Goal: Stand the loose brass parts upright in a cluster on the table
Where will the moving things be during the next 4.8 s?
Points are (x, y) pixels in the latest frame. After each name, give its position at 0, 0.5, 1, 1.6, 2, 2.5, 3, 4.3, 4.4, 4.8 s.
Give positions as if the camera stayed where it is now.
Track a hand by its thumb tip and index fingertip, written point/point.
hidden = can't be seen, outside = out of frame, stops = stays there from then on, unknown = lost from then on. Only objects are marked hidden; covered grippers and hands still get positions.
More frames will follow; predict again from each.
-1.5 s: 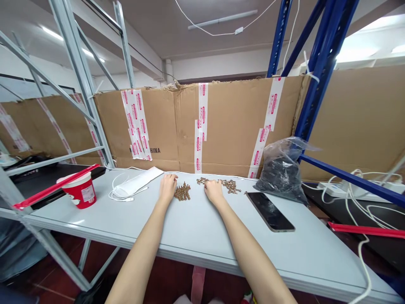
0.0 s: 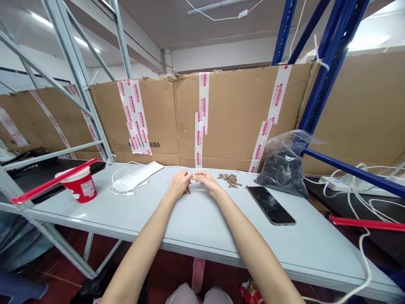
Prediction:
small brass part: (193, 176) (194, 176) (193, 176) (194, 177) (194, 177) (195, 176) (194, 176) (193, 181) (194, 181) (193, 185)
left hand: (190, 178)/(191, 179) (192, 178)/(192, 180) (191, 178)/(190, 181) (192, 179)/(191, 180) (191, 178)/(190, 179) (191, 179)/(193, 179) (192, 180)/(192, 181) (174, 182)/(175, 182) stops
right hand: (194, 178)/(195, 175) (194, 178)/(196, 175) (194, 177)/(198, 175) (194, 178)/(198, 175) (194, 178)/(198, 175) (195, 178)/(198, 176) (195, 178)/(196, 177) (193, 180)/(196, 180) (194, 182)/(197, 182) (194, 185)/(194, 185)

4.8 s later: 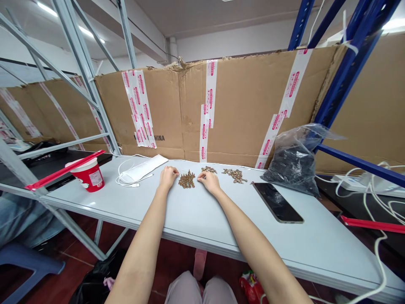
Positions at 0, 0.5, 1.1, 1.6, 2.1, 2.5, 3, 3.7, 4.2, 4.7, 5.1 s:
left hand: (178, 174)/(178, 175) (178, 172)/(179, 174) (178, 172)/(180, 173) (178, 171)/(180, 173) (181, 171)/(182, 172) (197, 173)/(195, 169) (196, 171)/(196, 171) (194, 172)/(198, 169) (197, 172)/(197, 171) stops
right hand: (199, 179)/(199, 179) (198, 179)/(198, 179) (215, 173)/(216, 173) (211, 176)/(209, 174) (212, 178)/(209, 176) (201, 170)/(199, 170) stops

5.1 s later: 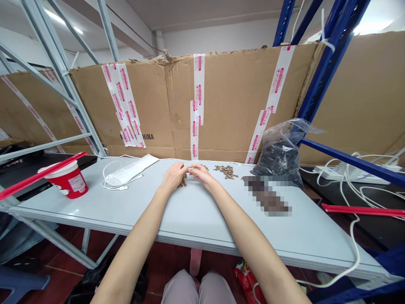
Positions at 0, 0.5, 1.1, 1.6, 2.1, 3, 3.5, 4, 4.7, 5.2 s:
left hand: (186, 171)/(187, 171) (186, 171)/(187, 173) (185, 172)/(188, 171) (185, 171)/(187, 172) (184, 170)/(184, 169) (184, 170)/(186, 167) (182, 169)/(184, 167) (180, 166)/(179, 168) (183, 170)/(184, 170) (186, 169)/(184, 171)
right hand: (189, 170)/(190, 168) (189, 171)/(190, 168) (189, 171)/(191, 168) (188, 171)/(192, 167) (187, 170)/(183, 171) (188, 168)/(185, 171) (186, 167)/(183, 170) (182, 168)/(179, 169) (186, 169)/(185, 171) (187, 170)/(185, 167)

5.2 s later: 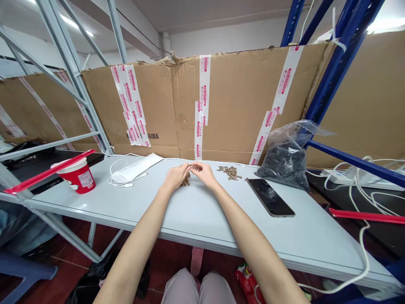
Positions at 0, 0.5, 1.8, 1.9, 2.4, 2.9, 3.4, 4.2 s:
small brass part: (190, 167) (192, 172) (190, 178) (190, 177) (191, 178) hidden hidden hidden
left hand: (190, 168)/(188, 170) (183, 164)/(182, 167) (172, 175)/(172, 174) (172, 175)/(173, 173) (171, 175)/(173, 173) (170, 172)/(174, 170) (170, 167)/(173, 163) (171, 168)/(174, 166)
right hand: (191, 169)/(189, 167) (194, 173)/(191, 172) (191, 179)/(191, 178) (191, 179)/(191, 178) (191, 179)/(193, 180) (209, 169)/(207, 168) (259, 197)/(271, 189) (257, 195)/(270, 188)

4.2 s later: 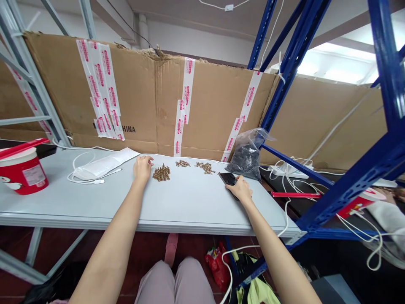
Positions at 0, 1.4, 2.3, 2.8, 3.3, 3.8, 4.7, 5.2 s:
left hand: (151, 163)/(154, 161) (153, 162)/(156, 162) (157, 161)/(158, 162) (158, 160)/(159, 161) (180, 168)/(179, 166) (180, 167)/(182, 166) (181, 168)/(180, 168) (181, 169)/(180, 169)
right hand: (227, 185)/(236, 179) (207, 173)/(204, 171) (207, 172)/(203, 171) (206, 168)/(202, 167) (185, 166)/(186, 164) (184, 166)/(184, 164) (184, 167)/(187, 166) (184, 167)/(188, 167)

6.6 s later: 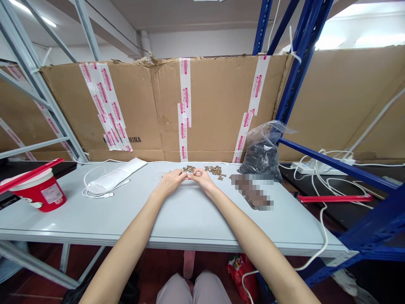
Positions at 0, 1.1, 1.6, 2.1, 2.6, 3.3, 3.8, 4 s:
small brass part: (187, 175) (191, 172) (184, 180) (181, 182) (181, 181) (182, 182) (180, 185) (183, 181)
left hand: (184, 178)/(184, 178) (176, 172)/(178, 171) (158, 170)/(158, 172) (157, 177)/(156, 178) (157, 179)/(155, 179) (156, 173)/(156, 173) stops
right hand: (189, 176)/(195, 174) (191, 174)/(193, 172) (187, 181)/(187, 180) (184, 185)/(183, 183) (184, 182)/(183, 182) (183, 183)/(182, 184) (182, 184)/(181, 182) (185, 183)/(183, 183)

